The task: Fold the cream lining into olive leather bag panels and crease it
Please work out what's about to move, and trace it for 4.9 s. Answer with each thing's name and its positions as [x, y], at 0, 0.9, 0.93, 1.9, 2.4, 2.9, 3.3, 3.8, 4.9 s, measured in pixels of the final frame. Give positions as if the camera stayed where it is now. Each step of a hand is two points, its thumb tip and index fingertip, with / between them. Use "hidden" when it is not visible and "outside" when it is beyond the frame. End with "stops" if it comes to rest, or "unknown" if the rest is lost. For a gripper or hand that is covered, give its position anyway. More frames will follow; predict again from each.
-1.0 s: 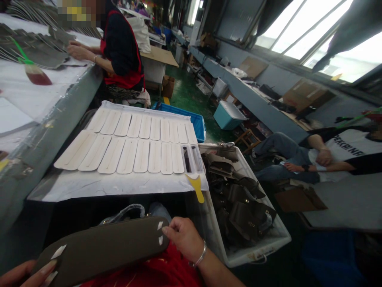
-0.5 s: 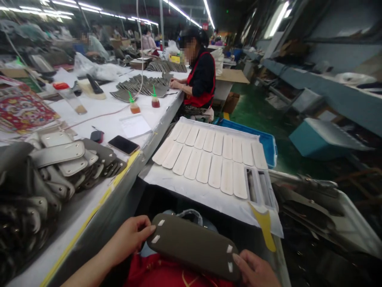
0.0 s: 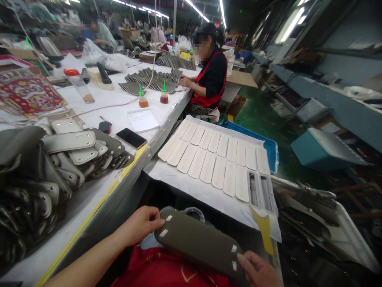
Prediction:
left hand: [166, 220]/[158, 226] [209, 257]/[214, 234] [209, 257]/[214, 234] [230, 271]/[240, 248] [233, 274]/[241, 249] [226, 276]/[241, 244] [224, 271]/[239, 248] [167, 211]/[159, 220] [164, 224]/[154, 223]
right hand: [237, 253]/[244, 270] [240, 261]/[244, 271] [240, 261]/[244, 271] [243, 265]/[248, 276] [241, 265]/[248, 276] [239, 269]/[247, 278] [240, 267]/[249, 276] [215, 259]/[224, 224] [161, 250]/[172, 211]

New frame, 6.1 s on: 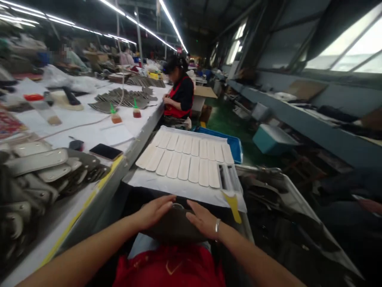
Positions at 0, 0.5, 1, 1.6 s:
left hand: [172, 208]/[177, 198] [162, 234]/[170, 209] [161, 229]/[169, 206] [165, 238]/[175, 210]
right hand: [186, 222]/[187, 204] [180, 243]/[182, 211] [170, 218]/[181, 211] [180, 244]/[178, 220]

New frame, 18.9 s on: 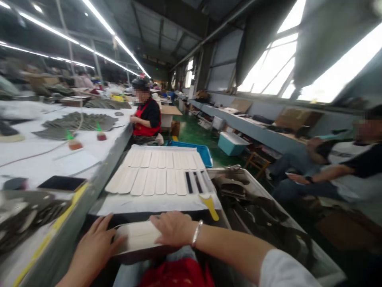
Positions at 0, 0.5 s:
left hand: [121, 238]/[113, 240] [133, 241]/[140, 226]

